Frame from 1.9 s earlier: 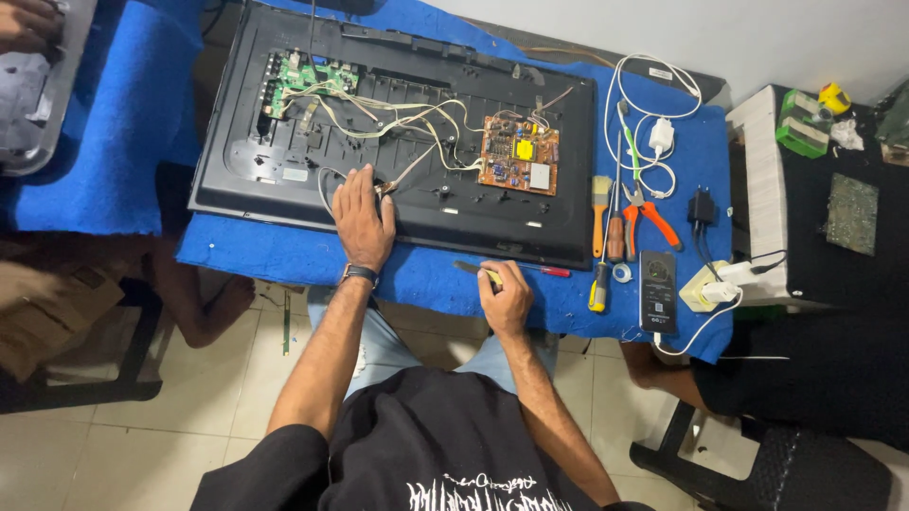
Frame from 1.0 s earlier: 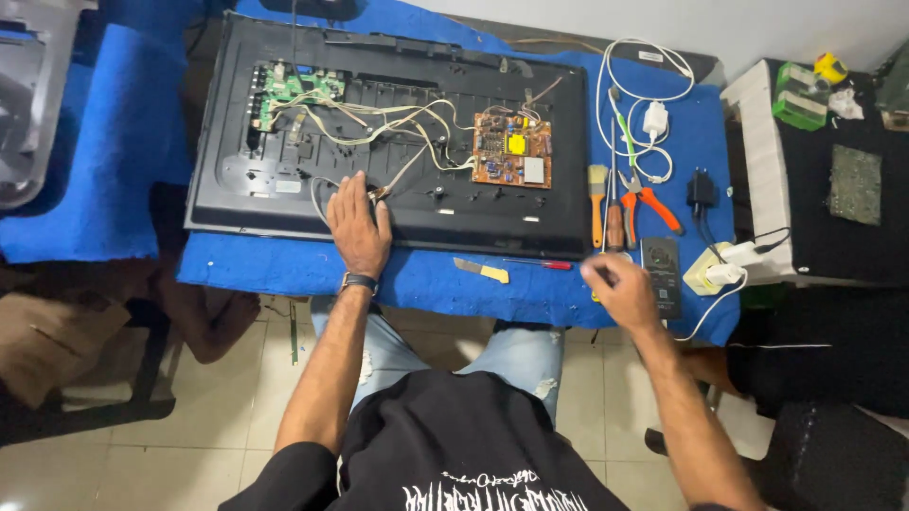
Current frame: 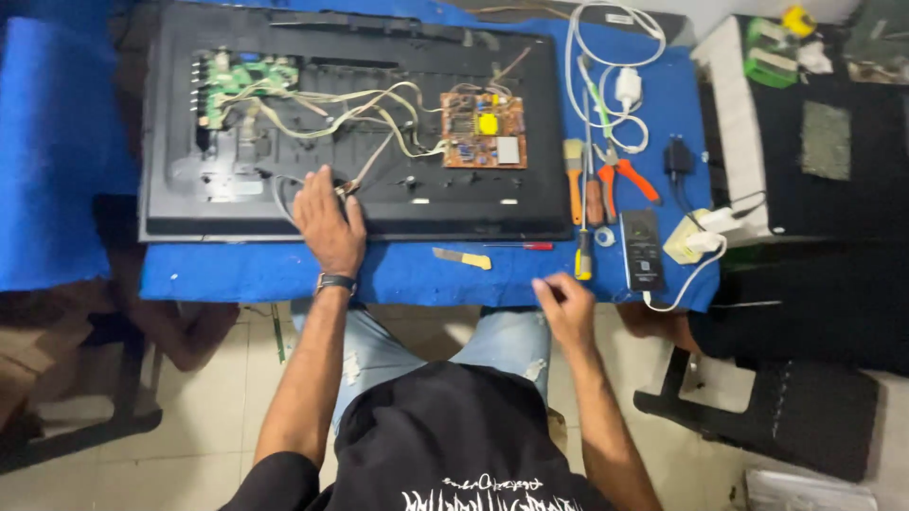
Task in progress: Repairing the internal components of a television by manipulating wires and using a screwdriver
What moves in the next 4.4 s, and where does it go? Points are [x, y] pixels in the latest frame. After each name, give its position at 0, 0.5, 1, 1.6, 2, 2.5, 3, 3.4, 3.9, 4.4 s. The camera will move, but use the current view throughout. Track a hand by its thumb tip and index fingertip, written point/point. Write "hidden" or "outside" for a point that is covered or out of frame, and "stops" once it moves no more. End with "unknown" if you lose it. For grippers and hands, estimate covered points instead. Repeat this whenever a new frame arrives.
small red screwdriver: [533, 246] [533, 246] [533, 246] [533, 246] [533, 246] [531, 252] [529, 257] [533, 257] [539, 134] [534, 120]
right hand: [532, 285]/[538, 293] [463, 267]/[476, 256] [466, 262]/[478, 253] [481, 264]/[489, 258] [479, 264]/[484, 255] [512, 252]/[518, 240] [519, 259]/[530, 248] [530, 253]/[537, 249] [539, 119]/[545, 120] [525, 109]/[533, 111]

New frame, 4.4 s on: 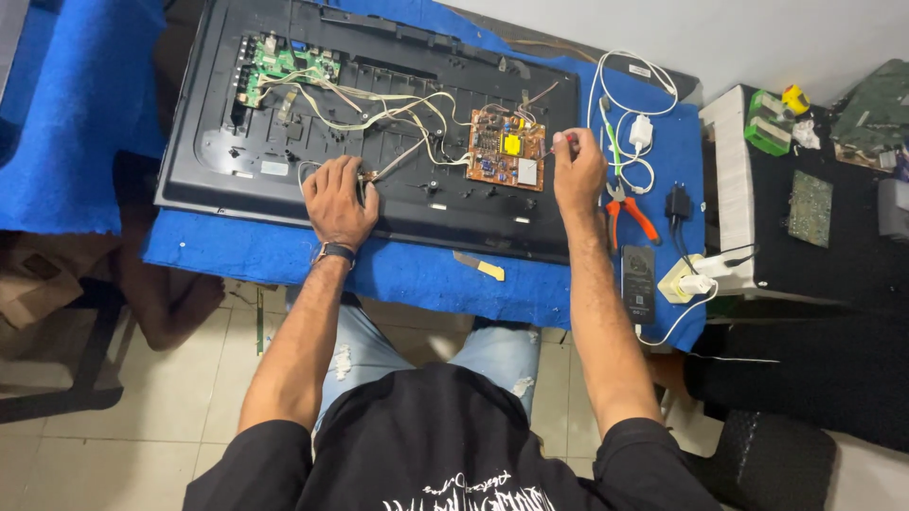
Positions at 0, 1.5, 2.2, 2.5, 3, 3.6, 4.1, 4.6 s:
small red screwdriver: [565, 145] [563, 142] [561, 139] [563, 137] [555, 149] [556, 154] [542, 119] [546, 128]
right hand: [556, 134]/[562, 137] [555, 135]/[561, 136] [553, 138]/[556, 141] [550, 139]/[550, 143] [565, 131]/[562, 142] [567, 134]/[569, 136] [549, 111]/[554, 124] [550, 135]/[551, 135]

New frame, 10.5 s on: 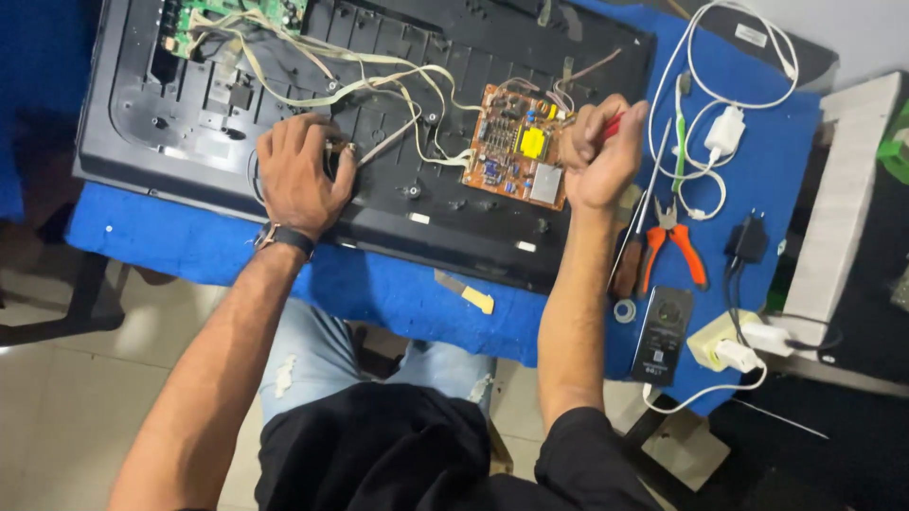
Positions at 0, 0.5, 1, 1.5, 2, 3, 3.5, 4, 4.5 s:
small red screwdriver: [611, 129] [600, 146] [609, 145] [598, 152] [587, 136] [599, 146] [596, 165] hidden hidden
right hand: [649, 109]/[594, 136] [639, 126]/[586, 147] [649, 130]/[597, 141] [632, 129]/[595, 141] [605, 121]/[578, 155] [631, 119]/[599, 137] [639, 162]/[598, 150] [531, 264]/[527, 274] [524, 273]/[520, 285]

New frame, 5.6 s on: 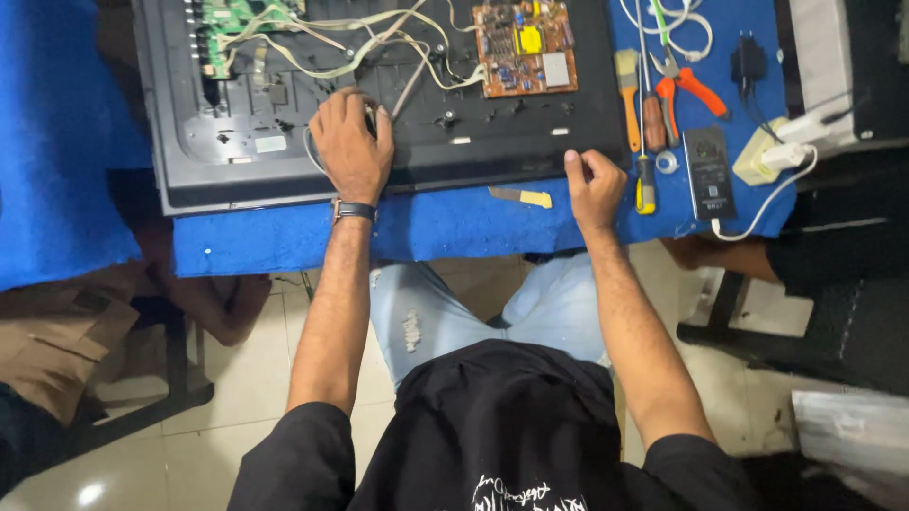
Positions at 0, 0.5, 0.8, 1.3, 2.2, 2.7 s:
small circuit strip with grey cable: [372, 112] [394, 168] [426, 184] [442, 204] [462, 214] [462, 214]
left hand: [383, 112]/[373, 109] [407, 170]/[409, 158] [440, 191]/[429, 165] [455, 201]/[453, 169] [486, 118]/[495, 105] [514, 33]/[499, 45]
right hand: [572, 151]/[581, 180] [573, 155]/[575, 173] [572, 156]/[573, 172] [568, 164]/[572, 161] [586, 165]/[580, 178] [567, 171]/[572, 188]

